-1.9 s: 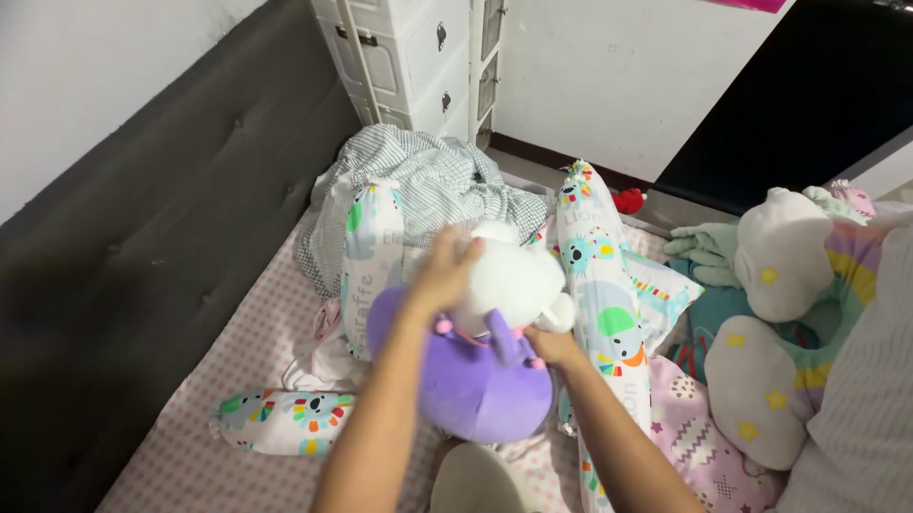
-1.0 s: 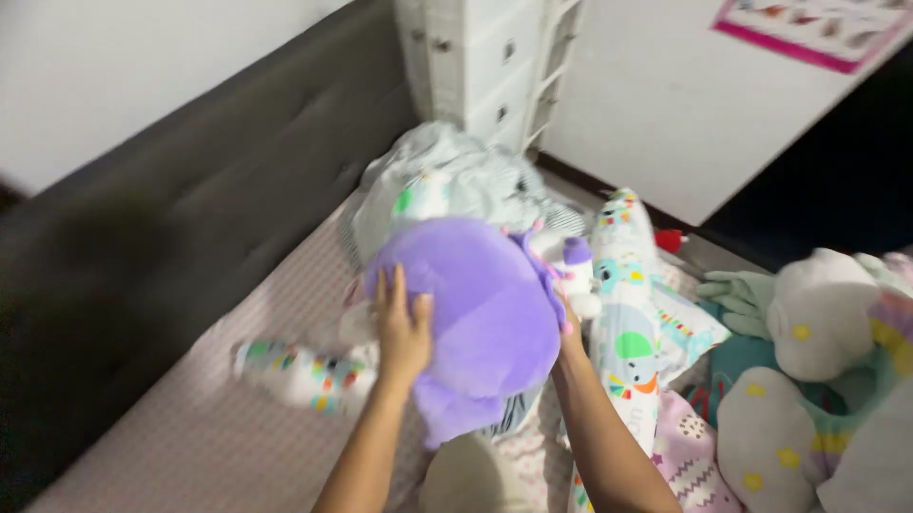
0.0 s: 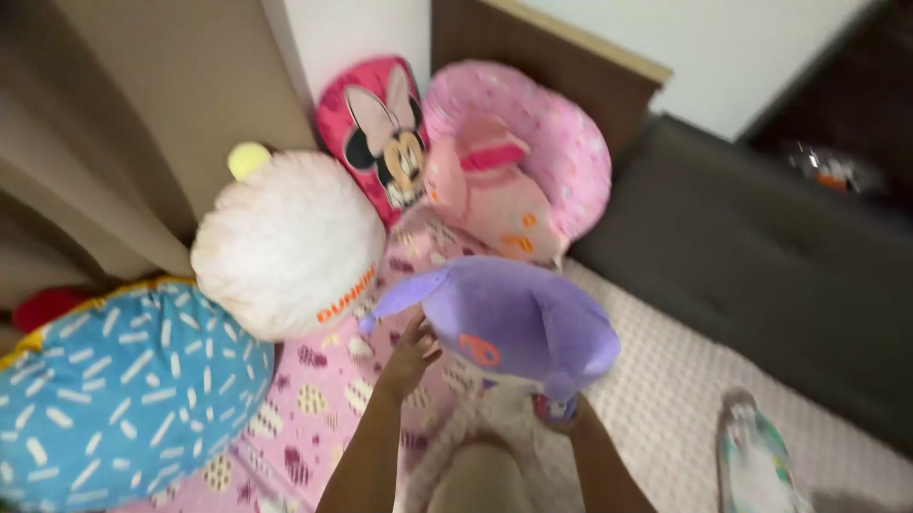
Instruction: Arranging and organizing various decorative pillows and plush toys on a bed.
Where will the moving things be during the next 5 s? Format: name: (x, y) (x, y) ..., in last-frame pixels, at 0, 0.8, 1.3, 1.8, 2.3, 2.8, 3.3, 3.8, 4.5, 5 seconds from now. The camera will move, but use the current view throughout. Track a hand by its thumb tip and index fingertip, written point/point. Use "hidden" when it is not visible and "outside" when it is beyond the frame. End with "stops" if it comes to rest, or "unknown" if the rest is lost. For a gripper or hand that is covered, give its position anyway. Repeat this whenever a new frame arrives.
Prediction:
purple and white Kuromi plush: (511, 331) (416, 182) (418, 178) (406, 165) (403, 164) (402, 160) hidden hidden hidden hidden
left hand: (435, 343)/(427, 311) (381, 190)/(355, 178) (424, 186)/(381, 162) (436, 175)/(428, 134) (407, 179)/(368, 144) (433, 205)/(390, 179) (625, 451)/(633, 404) outside outside outside
right hand: (608, 357)/(589, 352) (459, 211)/(454, 218) (482, 211)/(474, 215) (451, 182)/(447, 193) (423, 191)/(449, 157) (469, 228)/(482, 207) (656, 439)/(663, 430) outside outside unknown

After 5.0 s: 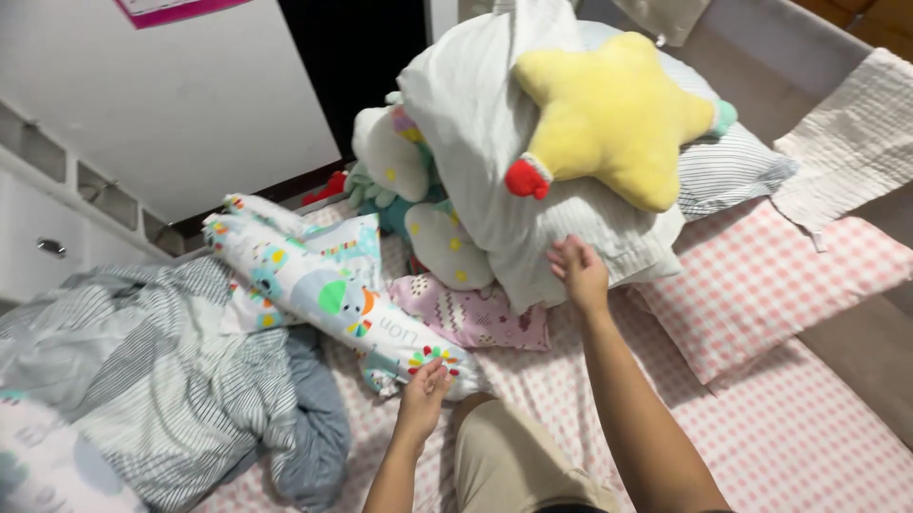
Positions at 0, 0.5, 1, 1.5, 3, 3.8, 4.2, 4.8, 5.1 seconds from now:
yellow star plush: (613, 117) (620, 99) (628, 58) (299, 208) (153, 276) (251, 168) (232, 149) (212, 225) (152, 358)
left hand: (446, 378)/(439, 359) (500, 227)/(479, 211) (534, 102)/(495, 68) (224, 280)/(248, 256) (15, 207)/outside (177, 262)/(162, 257) (349, 234)/(315, 206) (239, 284)/(229, 272) (209, 410)/(187, 388)
right hand: (565, 245)/(560, 236) (622, 148)/(576, 150) (586, 152)/(583, 129) (365, 193)/(339, 194) (224, 234)/(215, 236) (304, 143)/(282, 154) (314, 149)/(286, 164) (307, 284)/(298, 304) (290, 307)/(285, 302)

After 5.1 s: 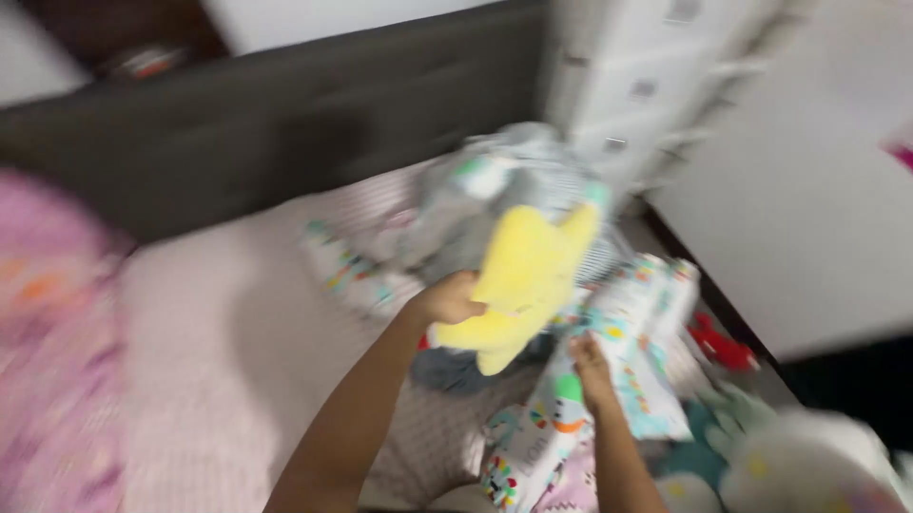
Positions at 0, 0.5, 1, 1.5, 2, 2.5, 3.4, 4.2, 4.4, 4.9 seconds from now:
yellow star plush: (521, 282) (218, 394) outside outside outside outside hidden hidden hidden hidden
rainbow pillow with cloud ends: (792, 477) (792, 477) (792, 477) (792, 477) (792, 477) (792, 477) (792, 477) (764, 458) (679, 401) (552, 432)
left hand: (483, 311)/(500, 293) (193, 446)/(175, 400) outside outside outside outside (501, 467)/(508, 431) (561, 436)/(561, 415) (530, 343)/(528, 331) (494, 387)/(469, 355)
right hand: (570, 344)/(576, 335) (304, 323)/(308, 321) outside outside outside (13, 507)/(43, 474) (583, 431)/(586, 425) (739, 437)/(729, 441) (632, 411)/(632, 420) (502, 462)/(510, 461)

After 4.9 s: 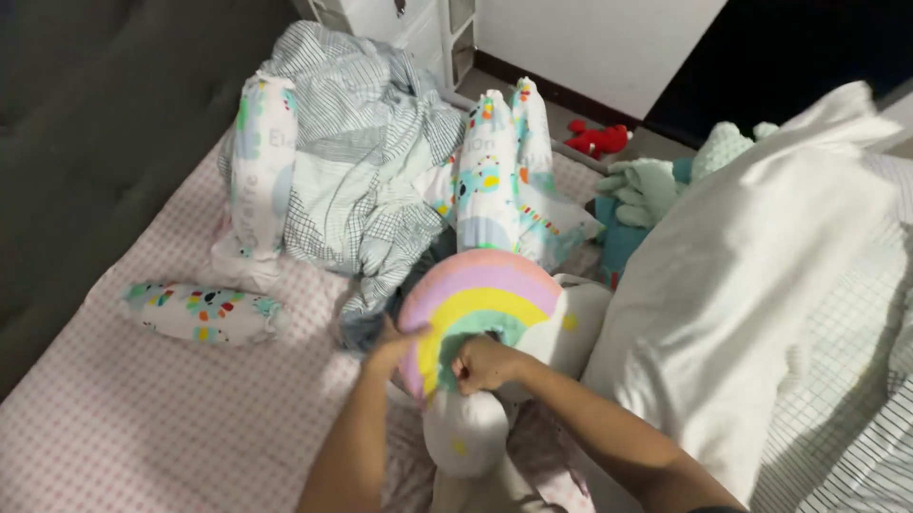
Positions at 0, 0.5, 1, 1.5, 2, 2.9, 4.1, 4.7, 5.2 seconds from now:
rainbow pillow with cloud ends: (485, 335) (405, 314) (337, 177) (239, 201) (141, 206) (229, 153) outside outside outside
left hand: (426, 326)/(390, 312) (389, 291)/(377, 259) (296, 164)/(267, 116) (223, 177)/(213, 132) (242, 159)/(228, 100) (343, 302)/(297, 259) outside outside outside
right hand: (467, 387)/(474, 381) (475, 256)/(473, 186) (370, 89)/(368, 59) (415, 156)/(427, 158) (264, 177)/(238, 81) (377, 72)/(379, 65) outside outside outside

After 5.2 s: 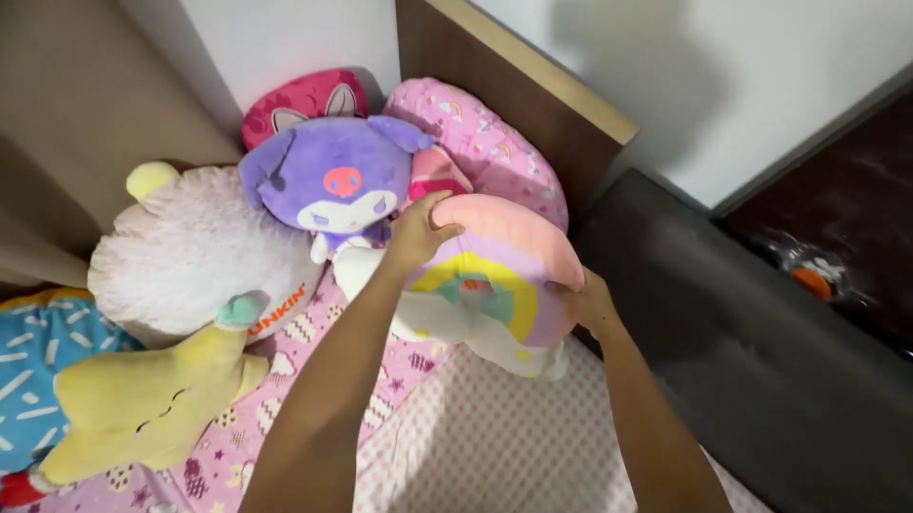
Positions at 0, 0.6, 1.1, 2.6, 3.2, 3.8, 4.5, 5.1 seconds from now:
rainbow pillow with cloud ends: (482, 282) (475, 259) (467, 256) (393, 297) hidden hidden hidden hidden
left hand: (462, 237)/(455, 204) (431, 269)/(397, 264) (417, 261)/(391, 261) outside outside outside outside outside
right hand: (548, 287)/(549, 267) (530, 231)/(535, 227) (524, 229)/(530, 226) (253, 473)/(250, 456) outside outside outside outside

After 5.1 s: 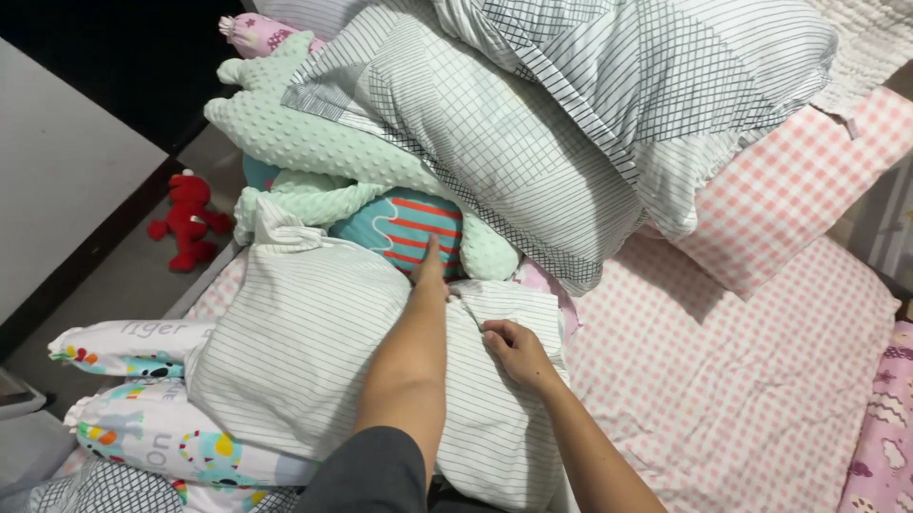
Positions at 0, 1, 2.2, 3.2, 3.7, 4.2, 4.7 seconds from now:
teal narwhal pillow with red stripes: (399, 231) (473, 324) (666, 390) (728, 353) (724, 323) (815, 370) (819, 356)
left hand: (431, 237)/(417, 273) (507, 344)/(512, 379) (613, 261)/(608, 233) (763, 215)/(772, 136) (728, 457)/(753, 430) (731, 313)/(727, 255) outside
right hand: (487, 335)/(486, 328) (618, 292)/(560, 291) (843, 484)/(828, 447) (748, 361)/(766, 321) (791, 350)/(774, 324) (846, 375)/(804, 340) outside/(861, 364)

